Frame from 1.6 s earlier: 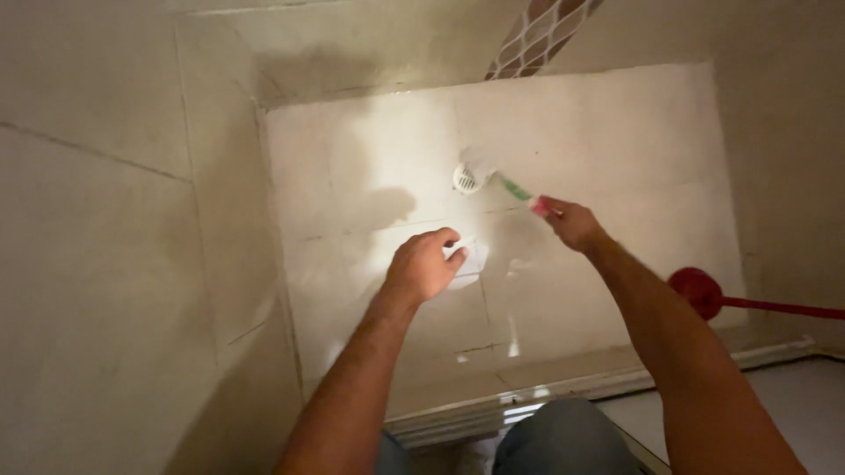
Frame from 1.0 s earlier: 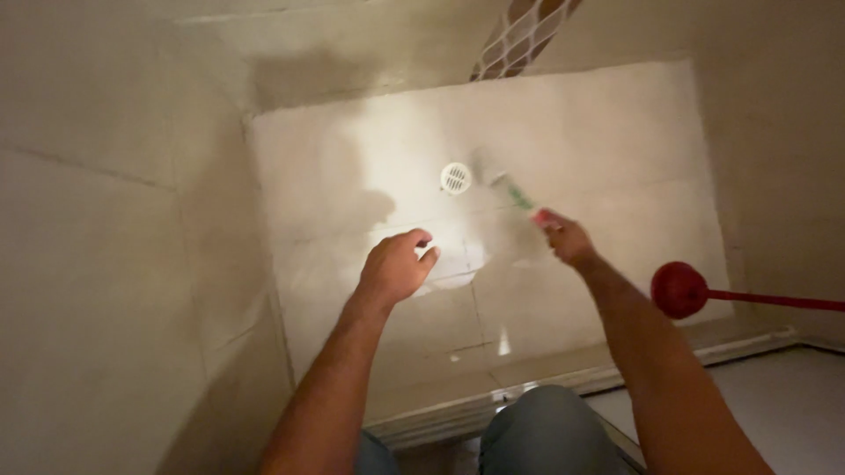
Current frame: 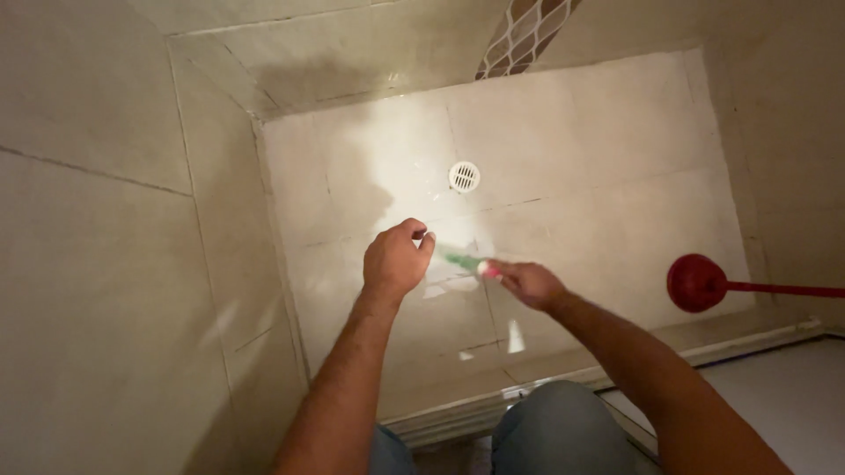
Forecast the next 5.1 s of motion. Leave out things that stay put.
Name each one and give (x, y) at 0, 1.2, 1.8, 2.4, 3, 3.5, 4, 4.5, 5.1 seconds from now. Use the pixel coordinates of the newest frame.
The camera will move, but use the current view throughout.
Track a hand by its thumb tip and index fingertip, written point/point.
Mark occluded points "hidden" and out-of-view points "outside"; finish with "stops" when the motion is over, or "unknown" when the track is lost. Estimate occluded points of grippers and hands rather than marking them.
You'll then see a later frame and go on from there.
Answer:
scrub brush with green and pink handle: (453, 257) (465, 220) (318, 209) (428, 197) (334, 249) (450, 213) (322, 219) (419, 188) (335, 238)
left hand: (431, 237)/(422, 232) (415, 236)/(407, 234) (394, 215)/(391, 214) (404, 223)/(401, 221) (405, 219)/(402, 220) (414, 219)/(412, 219) (417, 217)/(414, 216) (415, 221)/(408, 219) (424, 223)/(421, 223)
right hand: (497, 277)/(490, 260) (486, 251)/(489, 242) (373, 224)/(360, 225) (422, 235)/(424, 238) (389, 265)/(395, 263) (446, 253)/(444, 256) (360, 244)/(378, 250) (415, 224)/(399, 221) (369, 257)/(370, 261)

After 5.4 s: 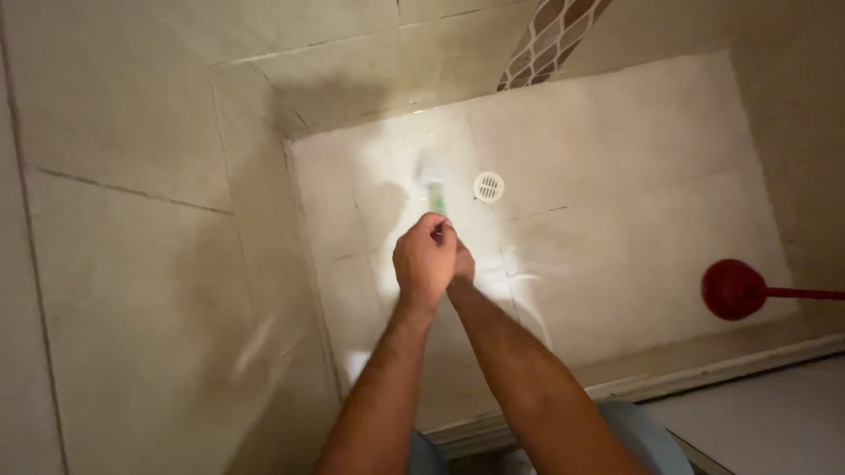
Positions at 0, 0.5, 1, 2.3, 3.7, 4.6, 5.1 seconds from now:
scrub brush with green and pink handle: (436, 197) (364, 210) (452, 147) (542, 128) (614, 195) (529, 218) (495, 233)
right hand: (432, 247)/(437, 240) (387, 234)/(403, 239) (458, 179)/(462, 187) (560, 149)/(569, 160) (622, 226)/(623, 231) (560, 244)/(564, 241) (537, 255)/(538, 243)

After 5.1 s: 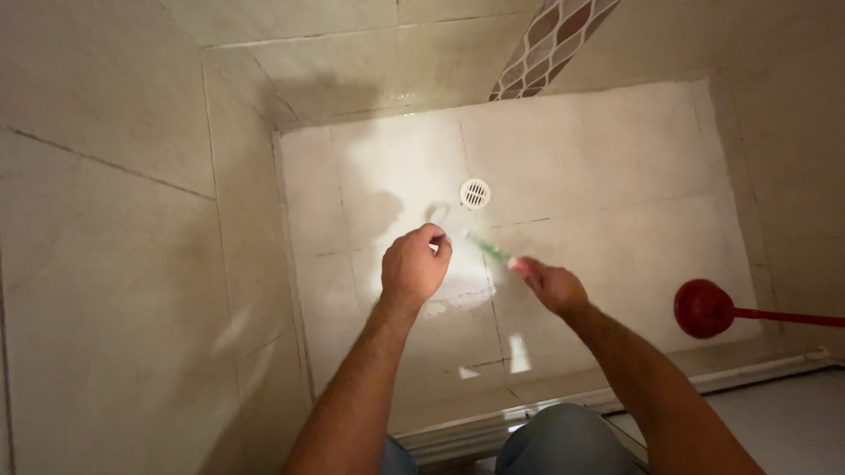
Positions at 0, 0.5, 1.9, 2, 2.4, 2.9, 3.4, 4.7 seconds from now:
scrub brush with green and pink handle: (482, 245) (518, 251) (440, 287) (440, 266) (423, 267) (415, 212) (400, 187) (653, 199)
left hand: (446, 241)/(441, 237) (443, 242)/(439, 240) (441, 233)/(436, 231) (438, 231)/(434, 231) (423, 228)/(419, 230) (427, 234)/(421, 233) (442, 231)/(439, 229) (454, 247)/(449, 244)
right hand: (522, 270)/(524, 258) (555, 282)/(558, 269) (477, 302)/(472, 289) (463, 290)/(467, 280) (423, 276)/(415, 262) (402, 252)/(401, 241) (412, 219)/(411, 218) (663, 233)/(663, 230)

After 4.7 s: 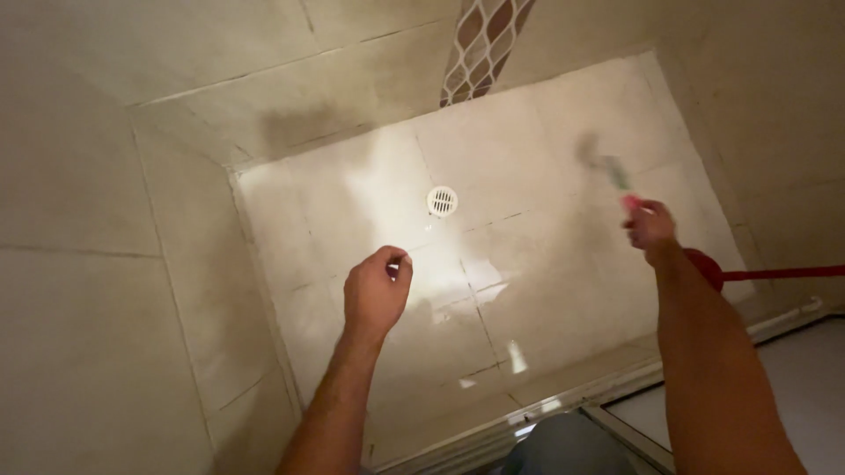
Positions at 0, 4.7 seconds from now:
scrub brush with green and pink handle: (617, 175) (578, 184)
left hand: (408, 259)/(404, 257) outside
right hand: (631, 207)/(632, 205) (617, 214)/(610, 206)

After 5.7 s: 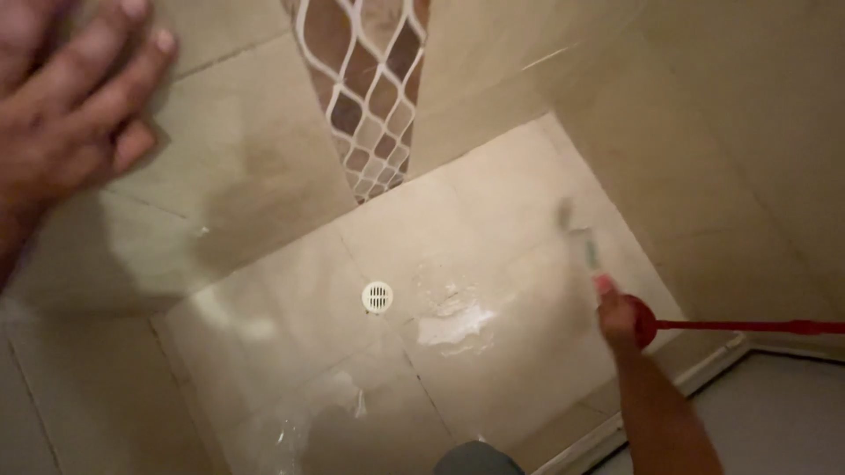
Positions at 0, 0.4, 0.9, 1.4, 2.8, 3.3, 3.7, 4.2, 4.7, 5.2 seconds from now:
scrub brush with green and pink handle: (589, 251) (489, 273) (598, 206) (533, 166) (489, 280) (514, 294) (431, 307) (412, 313) (466, 347) (392, 312)
left hand: (148, 124)/(163, 46) (127, 140)/(151, 94) (151, 115)/(177, 52) (143, 119)/(144, 54) unknown
right hand: (573, 275)/(571, 271) (525, 299)/(519, 293) (605, 230)/(608, 223) (543, 197)/(543, 187) (515, 315)/(512, 297) (521, 342)/(526, 325) (456, 348)/(457, 327) (440, 352)/(440, 328) (458, 396)/(471, 376) (401, 362)/(412, 335)

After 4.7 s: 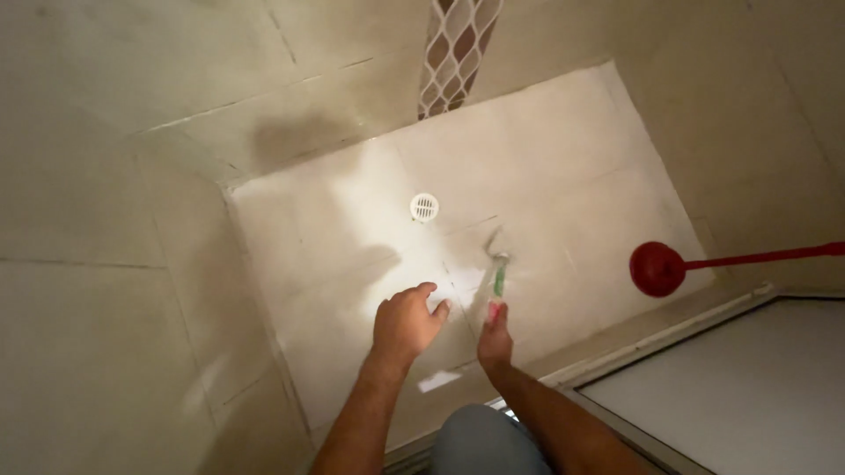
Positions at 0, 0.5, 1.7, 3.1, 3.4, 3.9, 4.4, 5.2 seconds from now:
scrub brush with green and pink handle: (500, 277) (436, 233) (523, 178) (451, 203) (426, 198) (383, 216) (385, 247) (457, 264)
left hand: (446, 304)/(433, 288) (430, 296)/(416, 282) (419, 299)/(404, 284) (426, 296)/(415, 281) (429, 296)/(417, 281) (413, 266)/(411, 266) (411, 271)/(406, 266) (419, 264)/(416, 261)
right hand: (486, 320)/(501, 304) (439, 278)/(450, 259) (537, 198)/(544, 210) (479, 204)/(494, 201) (460, 219)/(464, 218) (405, 262)/(399, 264) (421, 289)/(422, 287) (491, 273)/(504, 273)

